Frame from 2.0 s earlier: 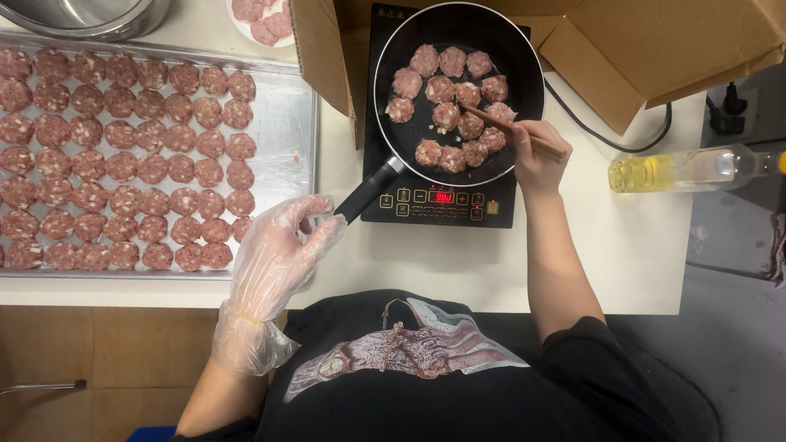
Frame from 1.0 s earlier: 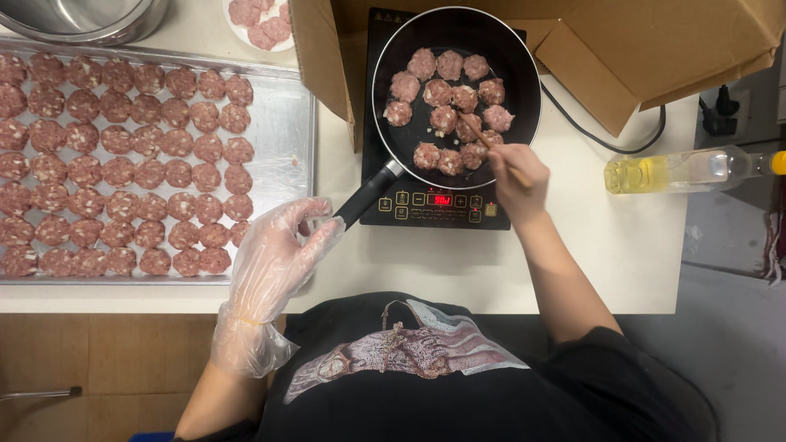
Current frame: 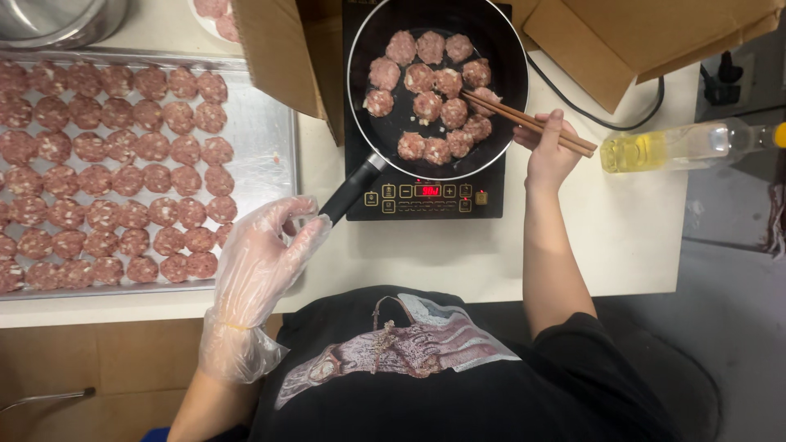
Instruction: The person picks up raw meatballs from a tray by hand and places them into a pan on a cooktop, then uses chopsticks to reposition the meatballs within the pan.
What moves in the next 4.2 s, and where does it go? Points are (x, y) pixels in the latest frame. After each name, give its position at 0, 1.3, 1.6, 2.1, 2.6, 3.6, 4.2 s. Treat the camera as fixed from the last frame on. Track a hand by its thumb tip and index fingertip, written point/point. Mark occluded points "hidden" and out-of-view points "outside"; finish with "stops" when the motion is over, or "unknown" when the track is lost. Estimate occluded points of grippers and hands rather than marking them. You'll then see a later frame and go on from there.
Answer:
pair of wooden chopsticks: (528, 122) (522, 116) (521, 110) (532, 114) (522, 116) (507, 107) (518, 110)
left hand: (325, 227)/(309, 209) (324, 224)/(311, 205) (324, 223)/(311, 204) (360, 227)/(335, 184) (359, 220)/(343, 176) stops
right hand: (559, 112)/(537, 120) (551, 106)/(532, 114) (546, 99)/(531, 108) (561, 101)/(544, 110) (551, 101)/(532, 112) (529, 96)/(515, 102) (544, 101)/(528, 107)

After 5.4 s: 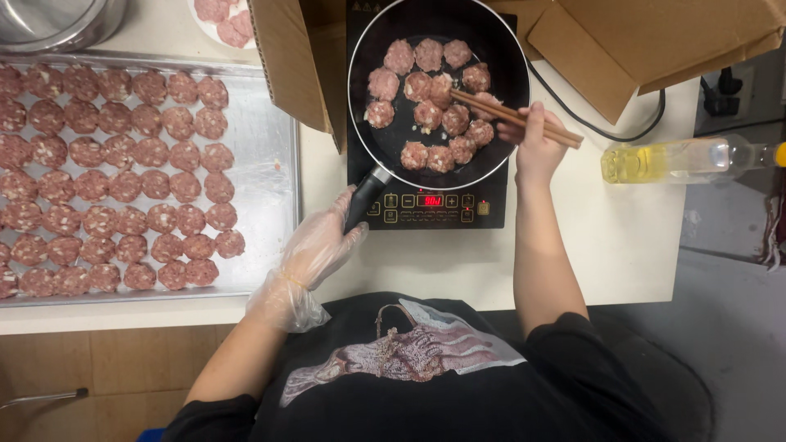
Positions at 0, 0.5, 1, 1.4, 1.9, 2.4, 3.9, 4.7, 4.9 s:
pair of wooden chopsticks: (516, 118) (514, 119) (520, 119) (516, 132) (509, 132) (500, 126) (529, 117) (544, 96) (537, 95)
right hand: (540, 105)/(523, 114) (537, 106)/(522, 115) (546, 106)/(530, 115) (542, 127)/(529, 131) (533, 127)/(520, 129) (516, 121)/(506, 124) (559, 111)/(544, 117) (578, 82)/(555, 94) (564, 78)/(544, 90)

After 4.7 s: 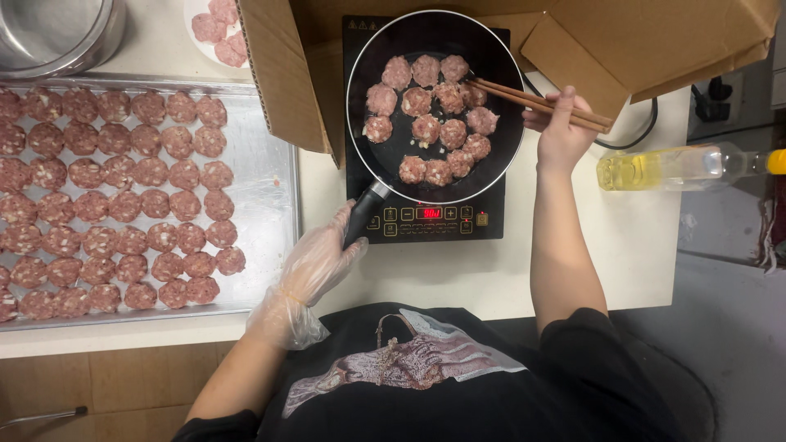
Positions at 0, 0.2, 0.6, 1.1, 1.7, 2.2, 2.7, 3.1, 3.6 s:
pair of wooden chopsticks: (539, 104) (532, 103) (526, 106) (527, 115) (526, 115) (542, 116) (569, 224) (590, 250) (593, 251)
left hand: (363, 242)/(346, 198) (364, 242)/(347, 198) (363, 243)/(347, 199) (361, 240)/(345, 196) (362, 241)/(344, 196) (360, 242)/(343, 197) (424, 276)/(417, 232) (420, 252)/(405, 212) (419, 247)/(403, 214)
right hand: (571, 90)/(550, 102) (558, 87)/(539, 98) (546, 91)/(531, 100) (572, 105)/(549, 115) (570, 104)/(547, 115) (591, 110)/(566, 117) (620, 248)/(594, 239) (646, 278)/(617, 268) (652, 274)/(621, 266)

